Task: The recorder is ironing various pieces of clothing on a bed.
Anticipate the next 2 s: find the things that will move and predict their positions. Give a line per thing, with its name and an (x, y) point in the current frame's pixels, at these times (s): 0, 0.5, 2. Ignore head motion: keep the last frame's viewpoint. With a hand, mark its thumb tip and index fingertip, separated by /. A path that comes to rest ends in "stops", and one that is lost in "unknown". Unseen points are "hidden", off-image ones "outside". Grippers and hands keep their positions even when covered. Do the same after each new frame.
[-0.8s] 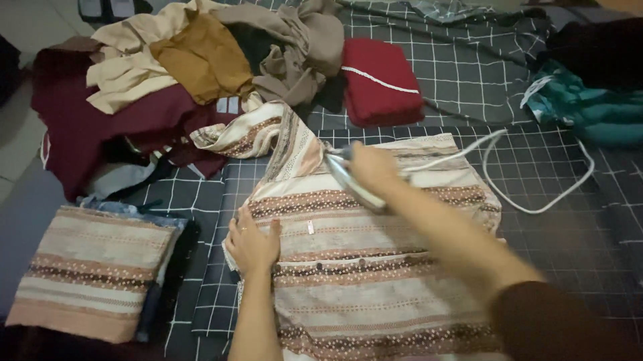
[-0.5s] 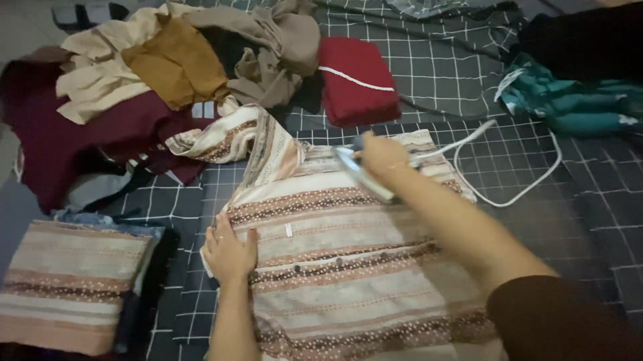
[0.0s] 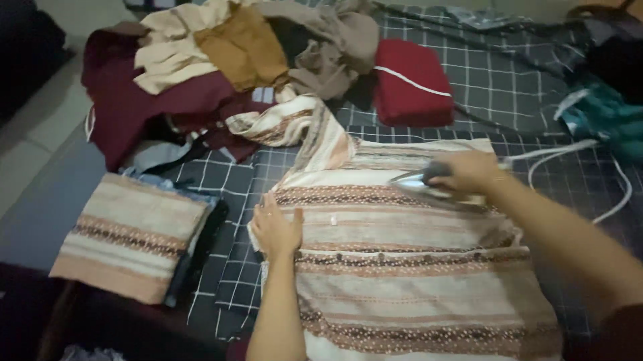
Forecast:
corded clothes iron: (435, 187) (323, 192) (556, 190)
left hand: (301, 209)/(267, 193) (302, 212)/(268, 196) (370, 215)/(358, 185)
right hand: (429, 184)/(432, 172) (310, 179)/(319, 168) (537, 185)/(549, 172)

